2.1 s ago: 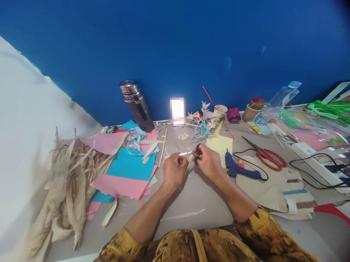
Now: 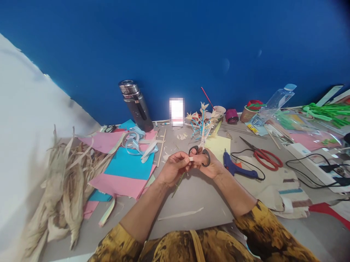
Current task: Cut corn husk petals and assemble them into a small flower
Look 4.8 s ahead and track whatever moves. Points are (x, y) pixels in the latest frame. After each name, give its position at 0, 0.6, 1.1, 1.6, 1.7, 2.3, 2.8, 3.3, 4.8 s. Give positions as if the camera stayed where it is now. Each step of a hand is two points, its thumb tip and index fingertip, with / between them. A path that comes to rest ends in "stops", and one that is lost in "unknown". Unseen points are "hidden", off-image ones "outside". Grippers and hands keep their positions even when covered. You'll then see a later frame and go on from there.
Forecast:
left hand: (191, 159)/(188, 162) (184, 153)/(184, 155) (184, 155)/(185, 151) (186, 158)/(185, 163) (187, 158)/(186, 162) (190, 162)/(188, 165) stops
right hand: (194, 158)/(194, 154) (196, 148)/(195, 150) (192, 153)/(196, 149) (190, 159)/(192, 152) (190, 157)/(192, 153) (195, 160)/(194, 157) (191, 162)/(192, 158) (199, 156)/(192, 155) (194, 159)/(194, 155)

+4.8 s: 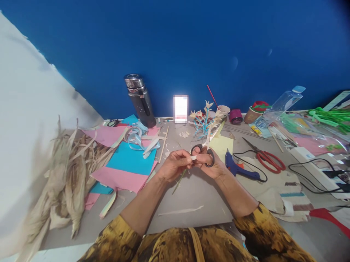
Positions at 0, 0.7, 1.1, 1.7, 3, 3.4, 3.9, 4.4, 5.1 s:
black-handled scissors: (205, 151) (202, 151) (204, 151) (208, 148) (190, 162) stops
small pale corn husk piece: (194, 158) (191, 158) (193, 159) (192, 153) (179, 147) (178, 147) (178, 148) (178, 148) (175, 149)
left hand: (193, 159)/(191, 162) (192, 159)/(188, 162) (193, 161)/(191, 163) (190, 156)/(187, 159) (177, 146)/(175, 149) (176, 146)/(175, 149) (176, 147)/(173, 149) (176, 147)/(174, 150) (174, 147)/(171, 150)
right hand: (197, 157)/(197, 153) (193, 158)/(194, 153) (196, 157)/(197, 156) (200, 152)/(201, 148) (187, 167)/(190, 176) (186, 167)/(193, 177) (187, 169)/(192, 178) (186, 170)/(194, 178) (185, 173)/(197, 178)

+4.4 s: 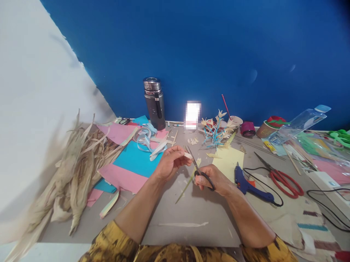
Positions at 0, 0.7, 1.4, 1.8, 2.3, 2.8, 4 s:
black-handled scissors: (199, 172) (198, 174) (214, 161) (213, 161) (203, 165) (196, 169) (196, 169)
small pale corn husk piece: (188, 155) (184, 156) (203, 160) (202, 161) (193, 152) stops
left hand: (186, 153)/(184, 156) (184, 153)/(181, 156) (201, 162)/(197, 163) (202, 165)/(199, 165) (195, 156)/(190, 156) (193, 155)/(189, 157) (194, 157)/(189, 159)
right hand: (195, 179)/(202, 190) (193, 183)/(204, 190) (202, 162)/(204, 157) (203, 163)/(204, 160) (197, 166)/(196, 172) (192, 173)/(195, 185) (189, 175)/(196, 183)

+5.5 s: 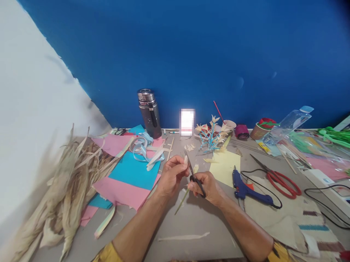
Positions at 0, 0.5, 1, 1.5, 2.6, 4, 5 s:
black-handled scissors: (194, 178) (194, 178) (197, 174) (201, 173) (195, 177) (196, 179) (206, 169)
right hand: (186, 187)/(196, 193) (186, 187)/(197, 193) (188, 179)/(196, 189) (191, 177)/(192, 179) (188, 186)/(196, 192) (189, 186)/(198, 195) (195, 173)/(196, 171)

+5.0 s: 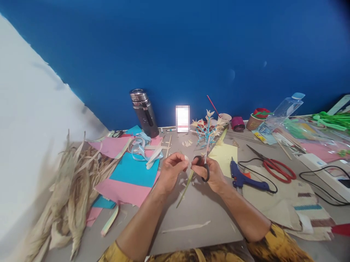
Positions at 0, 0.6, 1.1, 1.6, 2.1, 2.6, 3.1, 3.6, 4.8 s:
black-handled scissors: (203, 163) (204, 165) (204, 164) (192, 173) (191, 173) (205, 163) (207, 163) (206, 162) (191, 172)
small pale corn husk piece: (186, 159) (191, 165) (191, 164) (179, 155) (179, 155) (191, 161) (192, 164) (194, 170) (185, 157)
left hand: (189, 163)/(186, 163) (193, 166)/(190, 169) (194, 167)/(190, 170) (182, 159)/(179, 161) (183, 158)/(179, 161) (194, 163)/(190, 164) (194, 164)/(193, 167) (195, 172)/(193, 174) (186, 157)/(183, 162)
right hand: (192, 168)/(193, 165) (192, 169)/(195, 167) (193, 168)/(196, 166) (187, 179)/(192, 189) (184, 183)/(195, 190) (195, 165)/(197, 162) (196, 166)/(198, 163) (197, 168)/(196, 165) (185, 176)/(192, 188)

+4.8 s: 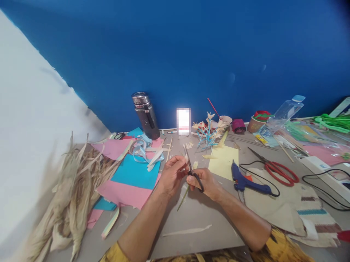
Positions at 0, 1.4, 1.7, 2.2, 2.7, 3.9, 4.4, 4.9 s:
black-handled scissors: (192, 174) (208, 162) (207, 165) (209, 163) (204, 162) (200, 165) (211, 191) (207, 190)
small pale corn husk piece: (186, 159) (196, 168) (193, 169) (193, 164) (185, 158) (184, 142) (187, 142) (187, 142)
left hand: (187, 159)/(184, 164) (197, 169)/(194, 171) (193, 171)/(190, 173) (199, 169)/(195, 168) (185, 160)/(183, 162) (180, 144)/(182, 147) (186, 183)/(186, 193) (215, 199)/(214, 180)
right hand: (186, 178)/(193, 191) (198, 165)/(199, 163) (197, 169)/(198, 166) (198, 165)/(200, 162) (195, 166)/(196, 166) (191, 170)/(195, 172) (200, 198)/(203, 200) (203, 197)/(208, 201)

